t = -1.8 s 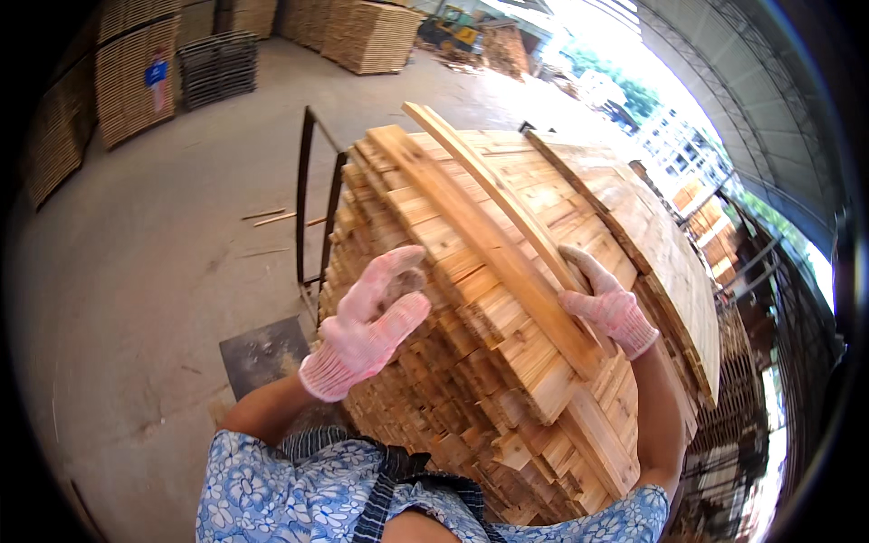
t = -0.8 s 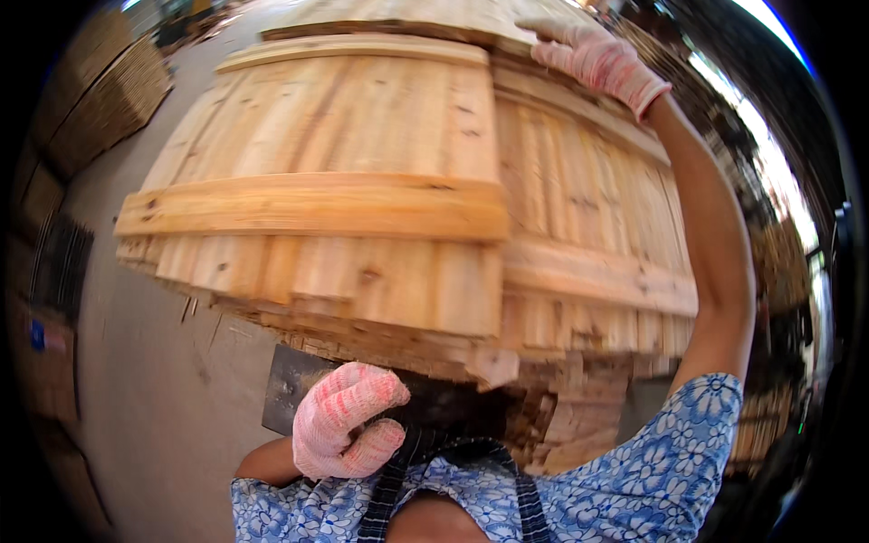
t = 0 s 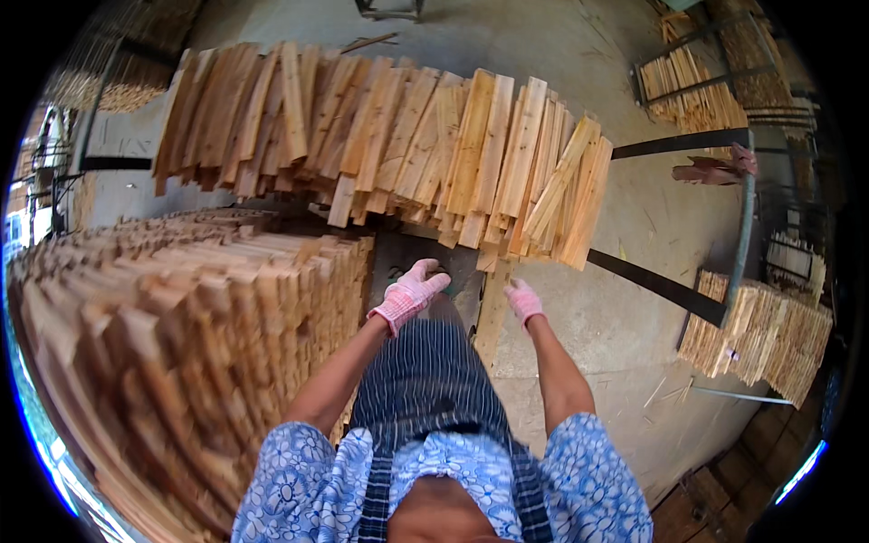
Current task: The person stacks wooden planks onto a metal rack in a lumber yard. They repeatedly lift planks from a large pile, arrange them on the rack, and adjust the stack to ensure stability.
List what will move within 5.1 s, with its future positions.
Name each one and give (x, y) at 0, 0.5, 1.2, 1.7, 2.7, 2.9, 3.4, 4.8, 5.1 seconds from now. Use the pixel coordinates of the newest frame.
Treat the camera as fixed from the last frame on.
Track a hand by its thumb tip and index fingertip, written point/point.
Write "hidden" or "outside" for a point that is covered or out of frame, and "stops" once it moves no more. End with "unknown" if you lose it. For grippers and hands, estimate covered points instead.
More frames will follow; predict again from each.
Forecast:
bundle of wooden planks: (492, 152) (492, 152) (462, 160) (466, 172) (443, 193) (443, 200) (435, 200) (353, 119) (123, 203)
left hand: (442, 275)/(428, 260) (460, 210)/(429, 206) (462, 214)/(438, 209) (475, 246)/(453, 245) (430, 235)/(423, 234) (434, 240)/(423, 236) (436, 240)/(420, 224) (360, 293)/(312, 220) (150, 401)/(124, 325)
right hand: (504, 287)/(512, 278) (523, 218)/(564, 214) (485, 204)/(515, 209) (499, 241)/(524, 233) (490, 222)/(479, 230) (483, 227)/(483, 238) (479, 225)/(465, 222) (431, 177)/(422, 159) (171, 208)/(166, 177)

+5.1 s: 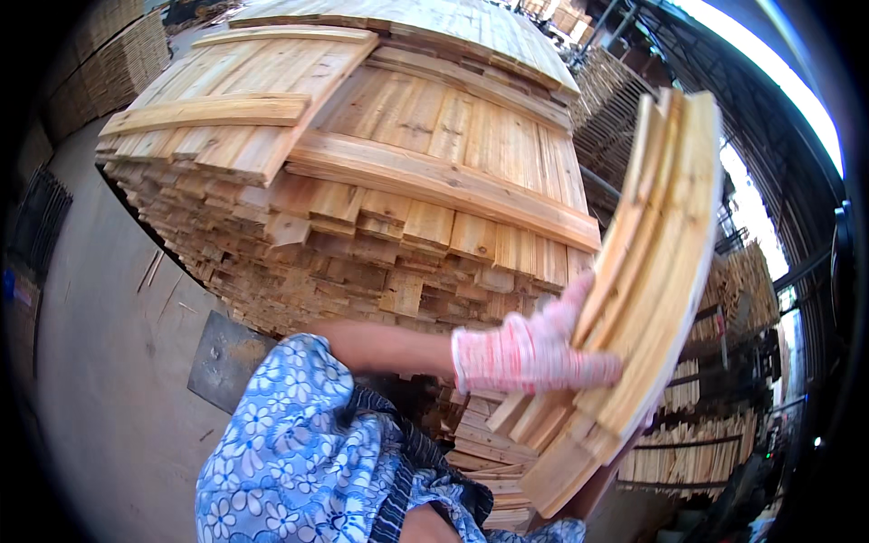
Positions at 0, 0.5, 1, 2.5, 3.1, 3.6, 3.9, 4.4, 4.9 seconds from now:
bundle of wooden planks: (638, 299) (524, 191) (531, 203) (520, 207) (496, 199) (516, 185) (523, 208) (546, 226) (529, 239)
left hand: (614, 374)/(590, 285) (513, 135)/(464, 118) (565, 151)/(544, 114) (419, 106)/(420, 78) (395, 96)/(402, 71) (396, 66)/(403, 70) (403, 66)/(395, 58) (498, 134)/(475, 125) (503, 108)/(481, 80)
right hand: (621, 343)/(623, 322) (557, 120)/(564, 108) (576, 150)/(577, 124) (621, 158)/(621, 149) (420, 144)/(443, 138) (407, 122)/(403, 110) (421, 98)/(459, 78) (558, 108)/(575, 99) (545, 151)/(552, 152)

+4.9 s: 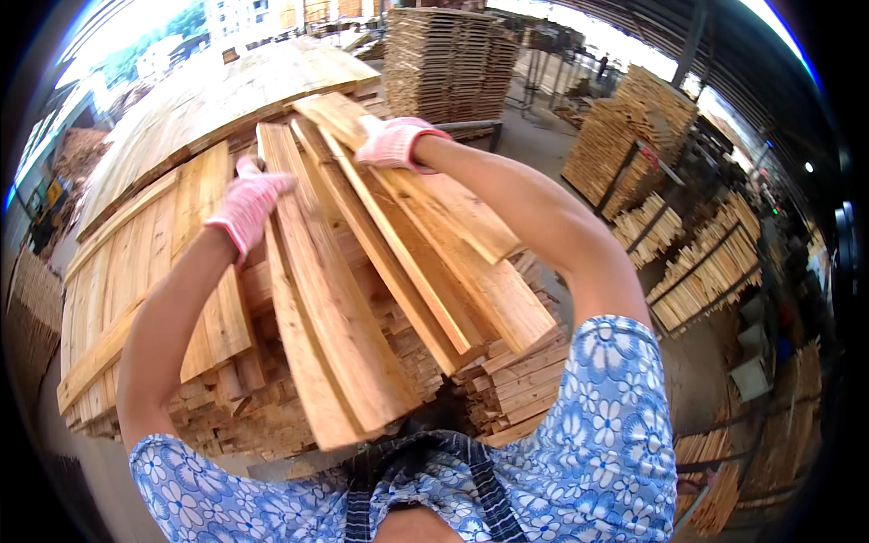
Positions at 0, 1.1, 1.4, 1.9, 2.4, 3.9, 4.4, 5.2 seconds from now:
bundle of wooden planks: (401, 251) (407, 248) (397, 249) (396, 224) (308, 254) (307, 230) (295, 219) (301, 200)
left hand: (294, 176)/(269, 163) (334, 201)/(320, 180) (326, 176)/(294, 142) (199, 218)/(193, 192) (217, 213)/(205, 206) (414, 369)/(384, 313) (342, 282)/(324, 243) (425, 294)/(410, 261)
right hand: (364, 165)/(375, 157) (357, 182)/(370, 150) (366, 187)/(374, 172) (344, 166)/(350, 144) (326, 164)/(331, 137) (345, 171)/(342, 157) (342, 162)/(342, 143) (361, 141)/(353, 111)

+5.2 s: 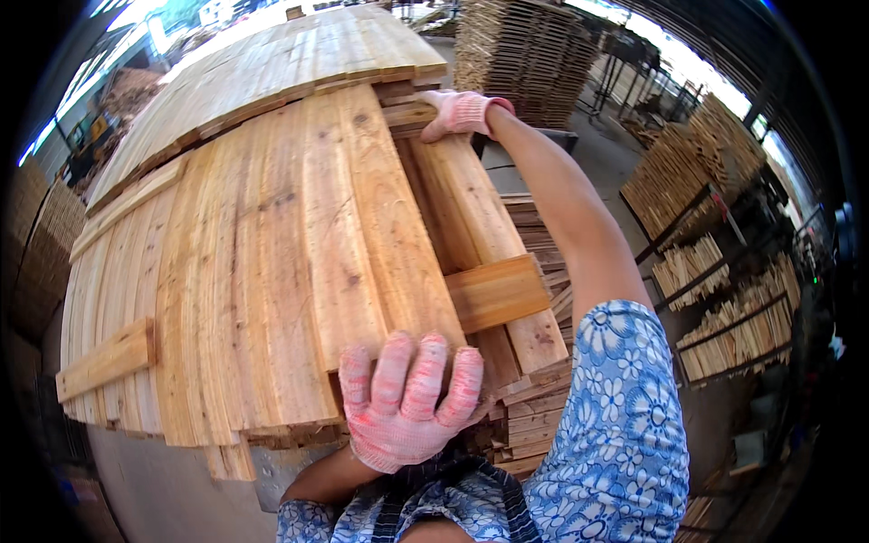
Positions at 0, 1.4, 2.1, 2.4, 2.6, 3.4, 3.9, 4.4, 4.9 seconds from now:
bundle of wooden planks: hidden (553, 472) (555, 454) (553, 461) (554, 453) (547, 460) (503, 447) (609, 387) (507, 226)
left hand: (472, 387)/(464, 358) (510, 488)/(507, 467) (534, 468)/(523, 462) (527, 478)/(516, 462) (537, 459)/(527, 457) (532, 463)/(520, 458) (490, 458)/(480, 441) (566, 446)/(569, 396) (406, 469)/(336, 299)
right hand: (430, 139)/(425, 98) (514, 516)/(529, 531) (512, 517)/(538, 525) (509, 517)/(537, 522) (520, 524)/(551, 527) (515, 482)/(517, 489) (512, 464)/(503, 462) (594, 448)/(605, 433) (618, 185)/(594, 159)

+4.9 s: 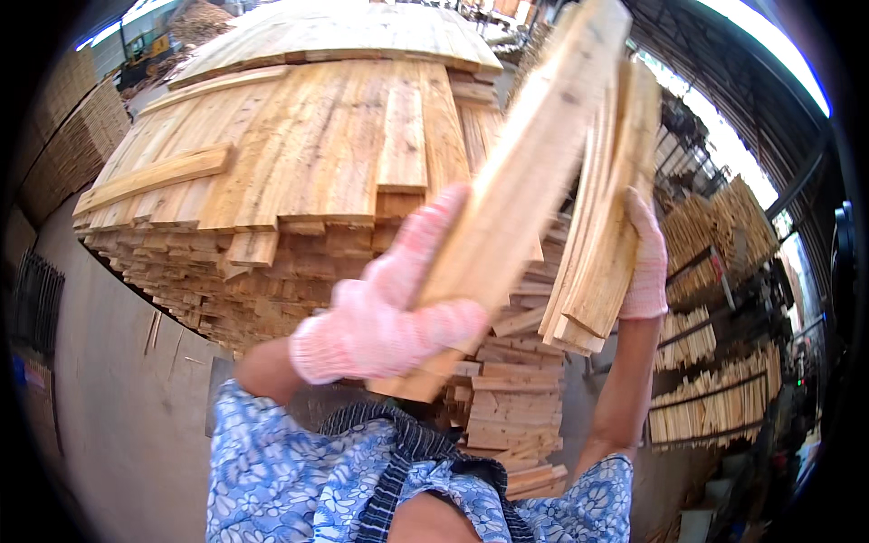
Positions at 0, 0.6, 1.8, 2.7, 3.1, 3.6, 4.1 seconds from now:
bundle of wooden planks: (557, 204) (342, 169) (340, 169) (468, 158) stops
thin wooden plank: hidden hidden hidden (327, 92) (377, 42) (367, 67) (398, 70)
flat wooden plank: hidden hidden hidden (334, 133) (201, 127) (165, 153) (214, 145)
long wooden slat: hidden hidden hidden (316, 161) (187, 147) (149, 153) (169, 135)
left hand: (481, 321)/(455, 197) (298, 211)/(289, 152) (372, 117)/(334, 102) (331, 61)/(306, 53) (227, 109)/(226, 75) (180, 138)/(175, 112) (229, 135)/(222, 113)
right hand: (630, 199)/(617, 185) (476, 134)/(510, 105) (491, 138)/(498, 125) (305, 32)/(304, 45) (369, 52)/(372, 32) (409, 89)/(394, 77) (395, 85)/(381, 77)

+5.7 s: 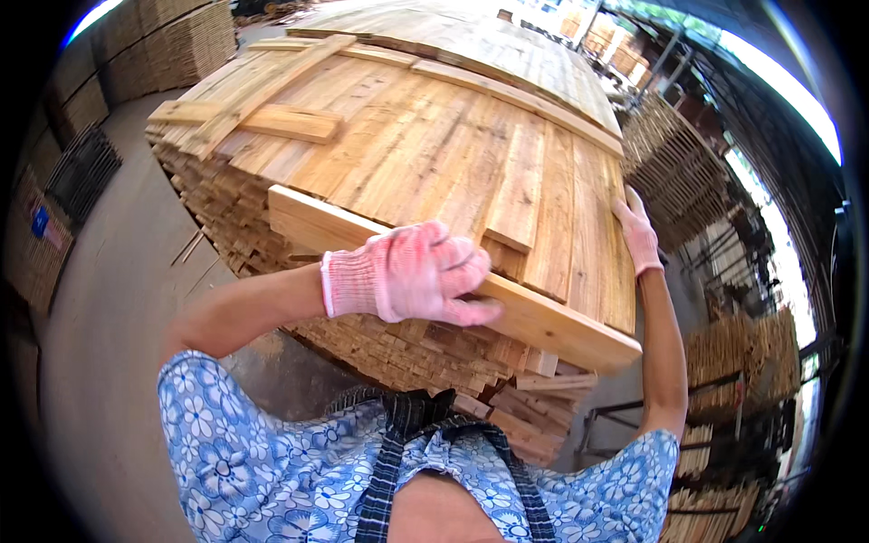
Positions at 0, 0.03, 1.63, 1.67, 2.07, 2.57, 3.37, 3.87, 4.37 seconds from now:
flat wooden plank: (455, 278) (464, 271) (541, 205) (541, 205) hidden hidden hidden hidden hidden
bundle of wooden planks: hidden hidden hidden hidden (464, 510) (460, 511) (469, 507) (465, 487) (496, 475)
left hand: (456, 296)/(500, 313) (471, 294)/(517, 309) (494, 284)/(531, 257) (505, 309)/(543, 284) (446, 448)/(464, 446) (427, 491)/(428, 480) (428, 497)/(422, 488) (430, 472)/(417, 469) (452, 463)/(454, 449)
right hand: (621, 203)/(629, 194) (628, 203)/(634, 194) (641, 208)/(646, 190) (650, 231)/(654, 215) (430, 517)/(430, 518) (404, 524)/(395, 532) (428, 512)/(413, 517) (409, 491)/(398, 482) (447, 484)/(446, 485)

